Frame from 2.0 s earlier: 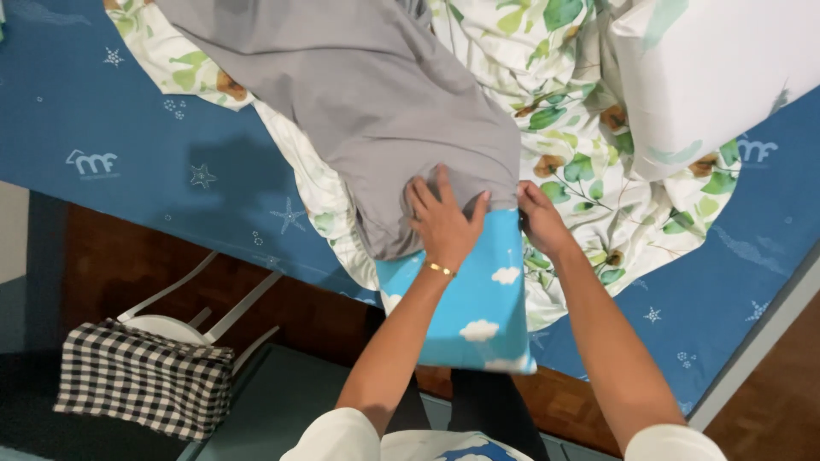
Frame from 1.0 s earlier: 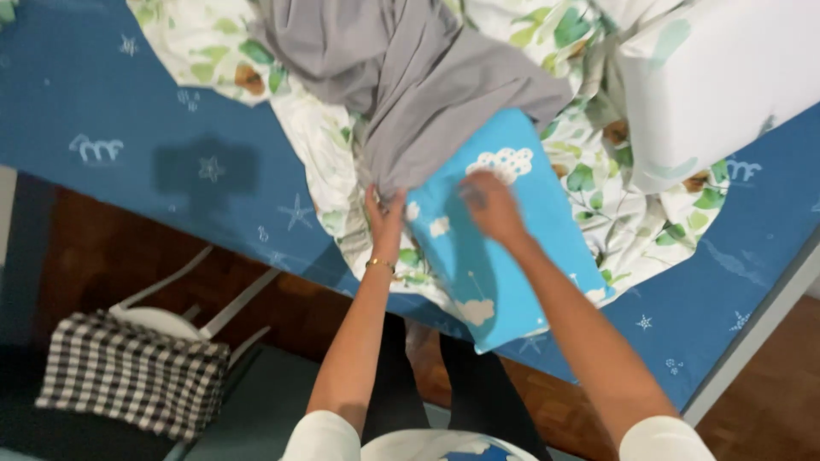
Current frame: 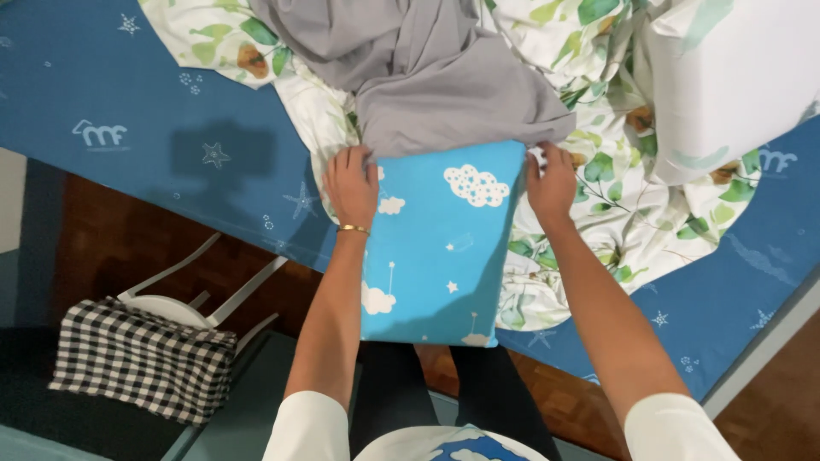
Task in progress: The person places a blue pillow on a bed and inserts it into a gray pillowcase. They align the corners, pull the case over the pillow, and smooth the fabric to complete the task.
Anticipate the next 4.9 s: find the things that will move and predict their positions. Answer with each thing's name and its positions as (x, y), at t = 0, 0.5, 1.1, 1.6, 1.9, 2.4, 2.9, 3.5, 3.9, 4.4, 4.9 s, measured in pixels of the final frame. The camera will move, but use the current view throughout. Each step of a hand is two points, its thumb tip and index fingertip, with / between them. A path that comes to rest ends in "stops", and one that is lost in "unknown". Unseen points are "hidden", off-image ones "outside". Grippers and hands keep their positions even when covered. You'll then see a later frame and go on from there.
blue cloud-print pillow: (438, 237) (439, 245) (432, 247) (430, 260) (430, 261) (437, 275) (429, 282) (432, 280) stops
gray pillowcase: (448, 90) (446, 100) (439, 111) (435, 123) (437, 120) (443, 131) (440, 144) stops
left hand: (374, 166)/(370, 153) (395, 194)/(392, 196) (364, 213)/(359, 215) (369, 220)/(365, 214) (386, 214)/(384, 211) (394, 241)/(396, 242) (380, 241)/(384, 239) (360, 170)/(362, 165) (356, 174)/(361, 175) (345, 182)/(347, 184) (354, 168)/(354, 167)
right hand: (528, 155)/(538, 146) (527, 148)/(529, 146) (528, 210)/(510, 200) (511, 221)/(509, 213) (485, 220)/(488, 198) (490, 203)/(486, 200) (481, 246)/(481, 244) (531, 185)/(531, 174) (535, 183)/(537, 171) (538, 177)/(533, 170) (534, 174)/(534, 170)

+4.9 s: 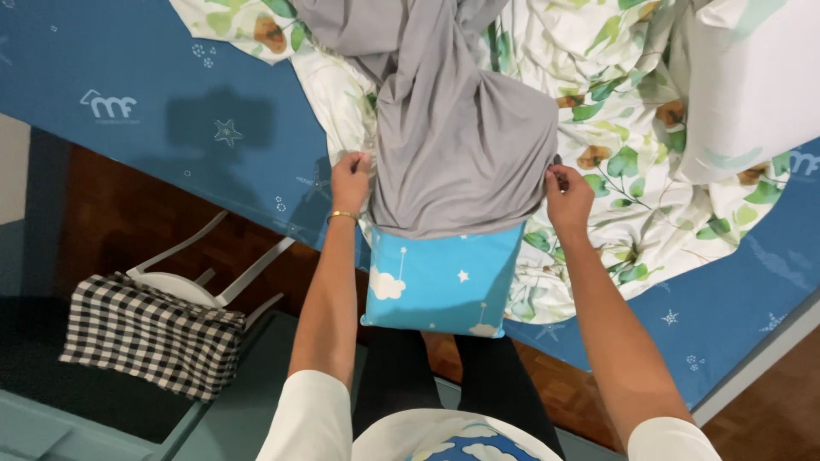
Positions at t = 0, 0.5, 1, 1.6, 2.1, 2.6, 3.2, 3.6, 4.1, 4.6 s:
blue cloud-print pillow: (442, 274) (444, 275) (442, 268) (444, 270) (436, 275) (436, 279) (432, 291) (437, 284) (438, 276) (463, 271)
gray pillowcase: (457, 134) (462, 135) (456, 127) (457, 130) (448, 134) (456, 140) (456, 151) (461, 145) (482, 149) (476, 133)
left hand: (366, 159)/(367, 158) (374, 155)/(370, 155) (360, 164)/(363, 167) (364, 198)/(366, 197) (357, 202)/(360, 199) (366, 213)/(368, 212) (369, 200)/(370, 192) (383, 151)/(379, 152) (384, 170)/(384, 169) (368, 169)/(370, 155)
right hand: (550, 174)/(550, 169) (553, 175)/(555, 168) (557, 171)/(558, 166) (552, 182)/(555, 181) (535, 210)/(530, 204) (539, 233)/(536, 228) (549, 218)/(546, 213) (560, 165)/(565, 166) (568, 216)/(566, 214) (596, 160)/(586, 161)

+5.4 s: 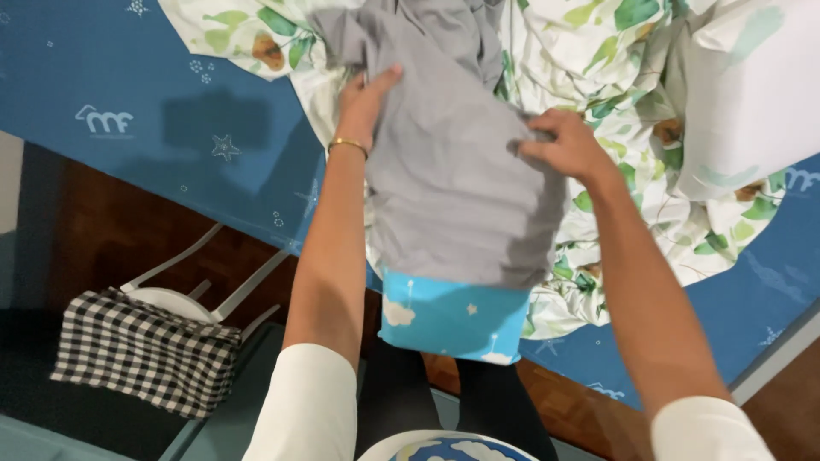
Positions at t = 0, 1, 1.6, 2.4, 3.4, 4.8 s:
blue cloud-print pillow: (454, 307) (462, 301) (463, 305) (455, 292) (459, 296) (453, 289)
gray pillowcase: (461, 160) (472, 129) (481, 135) (463, 137) (475, 144) (473, 136)
left hand: (395, 73)/(390, 78) (407, 23)/(410, 1) (402, 169)/(392, 169) (372, 201)/(375, 196) (397, 192)/(389, 189) (397, 189)/(392, 184)
right hand: (522, 152)/(528, 128) outside (577, 167)/(582, 159) (555, 224)/(551, 218) (541, 203)/(557, 196) (496, 196)/(553, 174)

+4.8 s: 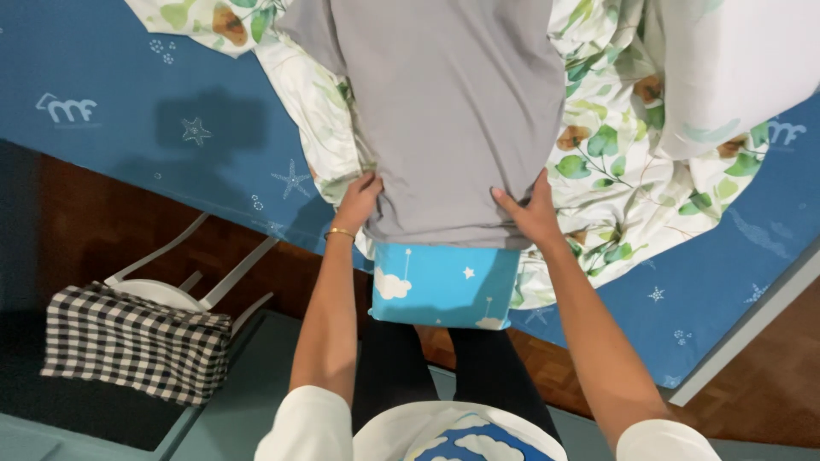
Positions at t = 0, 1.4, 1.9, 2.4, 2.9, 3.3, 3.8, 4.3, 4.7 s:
blue cloud-print pillow: (443, 278) (395, 225) (466, 261) (471, 268) (469, 276) (469, 270) (472, 274) (467, 303) (467, 315)
gray pillowcase: (455, 122) (479, 101) (471, 111) (470, 121) (489, 123) (491, 121) (494, 132) (488, 157) (486, 163)
left hand: (382, 180)/(377, 175) (398, 142)/(364, 121) (397, 197)/(388, 208) (391, 226)/(381, 232) (402, 232)/(390, 242) (415, 221)/(411, 209) (427, 236)/(427, 230) (418, 267)/(417, 268) (411, 262)/(410, 258)
right hand: (480, 182)/(537, 156) (518, 174)/(534, 164) (535, 154)/(561, 141) (524, 107)/(516, 94) (558, 141)/(562, 151) (509, 217)/(513, 216) (514, 215)/(515, 215) (520, 271)/(521, 273) (533, 252)/(532, 243)

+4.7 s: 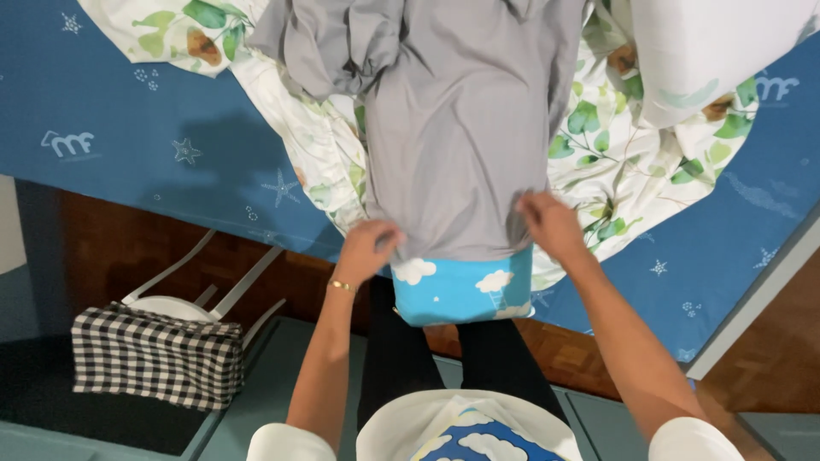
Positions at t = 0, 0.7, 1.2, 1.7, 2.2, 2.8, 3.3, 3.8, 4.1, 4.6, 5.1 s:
blue cloud-print pillow: (461, 284) (457, 276) (458, 276) (459, 275) (460, 276) (461, 279) (467, 287) (445, 341) (470, 354) (488, 324) (477, 330)
gray pillowcase: (464, 128) (459, 125) (463, 125) (470, 123) (470, 123) (466, 125) (474, 119) (488, 128) (520, 141) (545, 118) (550, 110)
left hand: (399, 237)/(398, 233) (383, 200)/(373, 202) (390, 208)/(372, 188) (389, 196)/(379, 196) (396, 235)/(389, 235) (395, 239)/(390, 236) (384, 200)/(386, 206) (453, 230)/(447, 231) (495, 235)/(486, 224) (502, 227)/(507, 207) (488, 259)/(513, 226)
right hand: (523, 214)/(522, 205) (527, 191)/(529, 189) (512, 183)/(528, 162) (487, 164)/(489, 166) (485, 188)/(486, 192) (475, 207)/(478, 204) (502, 189)/(524, 154) (487, 223)/(498, 201) (523, 251)/(527, 227) (533, 243)/(540, 220) (515, 246)/(519, 222)

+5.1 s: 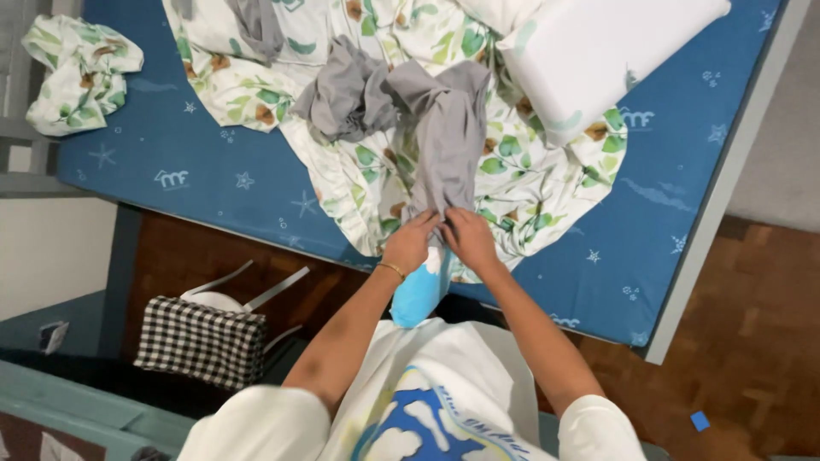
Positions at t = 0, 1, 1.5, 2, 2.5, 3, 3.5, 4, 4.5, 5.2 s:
blue cloud-print pillow: (420, 288) (439, 287) (443, 298) (439, 299) (441, 307) stops
gray pillowcase: (448, 141) (451, 154) (456, 167) (454, 166) (459, 174) (457, 170) (458, 171) (461, 179) (461, 176) (453, 177)
left hand: (424, 236)/(440, 215) (442, 240)/(435, 239) (442, 245)/(437, 242) (445, 230)/(439, 234) (447, 246)/(442, 248) (439, 244)/(435, 245) (447, 222)/(440, 225) (444, 257)/(443, 256) (445, 249)/(440, 251) (443, 232)/(426, 223)
right hand: (441, 227)/(443, 212) (466, 224)/(465, 216) (466, 239)/(462, 236) (456, 254)/(455, 250) (470, 214)/(479, 210) (472, 227)/(471, 224) (471, 242)/(469, 238) (476, 214)/(483, 211) (483, 229)/(483, 227) (464, 239)/(465, 238)

